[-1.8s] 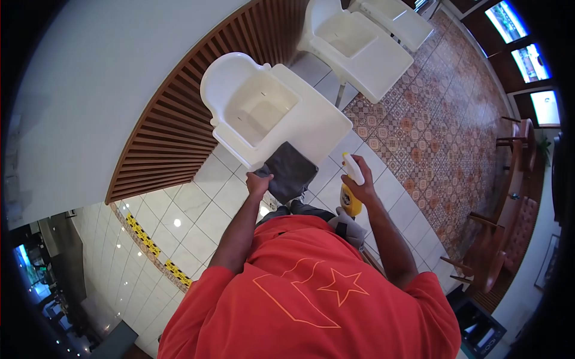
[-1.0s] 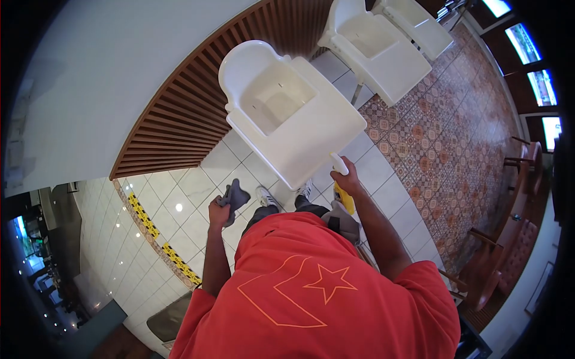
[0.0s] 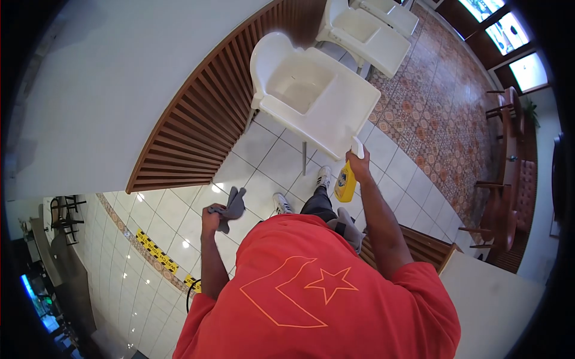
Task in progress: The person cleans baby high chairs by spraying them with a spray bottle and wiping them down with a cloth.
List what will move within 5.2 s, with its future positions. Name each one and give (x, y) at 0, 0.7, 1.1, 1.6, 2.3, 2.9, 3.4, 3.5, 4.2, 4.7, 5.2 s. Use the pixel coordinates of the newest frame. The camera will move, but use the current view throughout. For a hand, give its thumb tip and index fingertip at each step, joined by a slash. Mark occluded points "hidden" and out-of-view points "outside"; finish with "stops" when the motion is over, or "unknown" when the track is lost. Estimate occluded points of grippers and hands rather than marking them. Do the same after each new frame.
yellow spray bottle: (348, 177) (343, 178) (343, 177) (344, 167) (348, 164) (350, 166) (350, 171) (348, 172) (329, 177) (321, 169) (334, 134)
dark gray cleaning cloth: (231, 207) (286, 297) (322, 319) (318, 306) (334, 277) (261, 252) (230, 222) (232, 234) (236, 229) (235, 244) (238, 237)
left hand: (218, 216)/(223, 211) outside outside outside outside (258, 193)/(259, 213) (229, 208)/(220, 209) (232, 222)/(223, 222) (240, 226)/(231, 221) (239, 238)/(232, 235) (240, 232)/(232, 229)
right hand: (346, 154)/(349, 145) (345, 157)/(350, 148) (344, 155)/(348, 145) (347, 144)/(351, 137) (352, 139)/(355, 131) (355, 139)/(358, 133) (354, 146)/(357, 138) (352, 148)/(355, 140) (323, 153)/(325, 146) (310, 146)/(312, 138) (335, 122)/(341, 107)

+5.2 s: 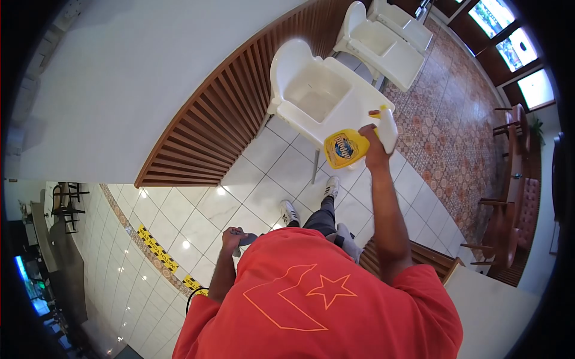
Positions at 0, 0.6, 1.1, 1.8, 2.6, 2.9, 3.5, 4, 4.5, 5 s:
yellow spray bottle: (354, 144) (341, 170) (340, 176) (341, 175) (354, 168) (359, 166) (350, 160) (344, 156) (346, 157) (350, 161)
right hand: (356, 132)/(362, 118) (337, 146)/(339, 136) (331, 151)/(332, 143) (336, 151)/(338, 143) (355, 144)/(358, 138) (363, 142)/(366, 136) (348, 137)/(351, 128) (338, 131)/(341, 124) (340, 132)/(343, 126) (344, 136)/(347, 130)

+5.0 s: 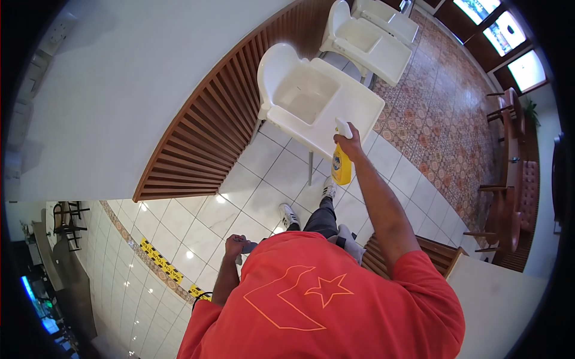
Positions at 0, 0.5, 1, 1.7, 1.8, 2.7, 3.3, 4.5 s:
yellow spray bottle: (342, 160) (345, 160) (357, 153) (388, 149) (389, 150) (391, 131) (396, 111) (398, 56)
dark gray cleaning cloth: (248, 247) (250, 243) (261, 232) (282, 197) (285, 196) (309, 191) (309, 198) (293, 199)
left hand: (250, 242)/(242, 239) (253, 238)/(245, 235) (263, 226)/(254, 224) (285, 191)/(276, 189) (288, 189)/(279, 186) (308, 187)/(299, 187) (309, 192)/(299, 193) (294, 196)/(283, 196)
right hand: (335, 136)/(337, 130) (335, 135)/(337, 129) (348, 130)/(349, 123) (378, 132)/(381, 127) (379, 131)/(382, 126) (379, 117)/(379, 110) (389, 101)/(392, 91) (396, 61)/(403, 54)

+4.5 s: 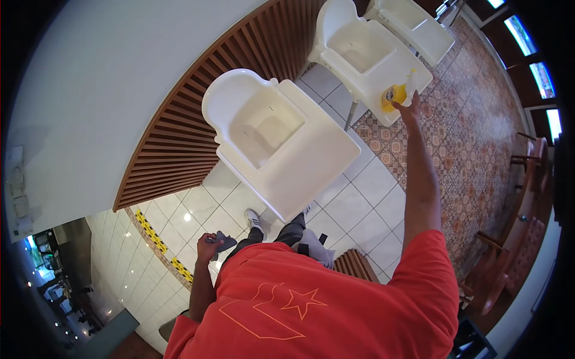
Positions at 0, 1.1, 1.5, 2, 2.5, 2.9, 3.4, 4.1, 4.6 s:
dark gray cleaning cloth: (223, 243) (245, 180) (286, 175) (292, 164) (290, 156) (293, 152) (318, 157) (323, 160) (300, 144)
left hand: (223, 242)/(215, 238) (235, 177)/(242, 164) (290, 193)/(284, 168) (293, 191)/(296, 169) (299, 185)/(301, 165) (303, 179)/(305, 161) (311, 182)/(318, 169) (314, 184)/(321, 173) (315, 178)/(319, 166)
right hand: (393, 100)/(408, 90) outside outside outside outside unknown

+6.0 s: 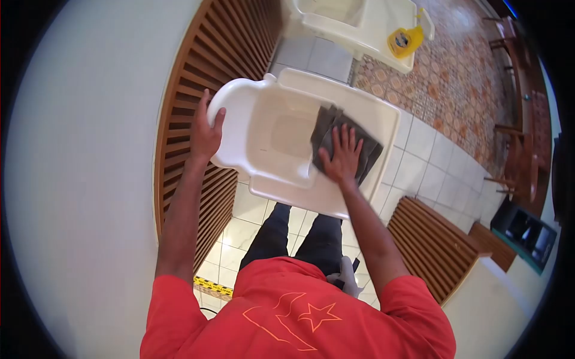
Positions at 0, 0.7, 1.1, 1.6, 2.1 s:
dark gray cleaning cloth: (345, 145) (351, 156) (375, 122) (319, 97) (391, 118)
right hand: (322, 150)/(336, 128) (334, 155)/(349, 137) (361, 111)/(371, 105) (315, 99)/(315, 87) (398, 113)/(400, 105)

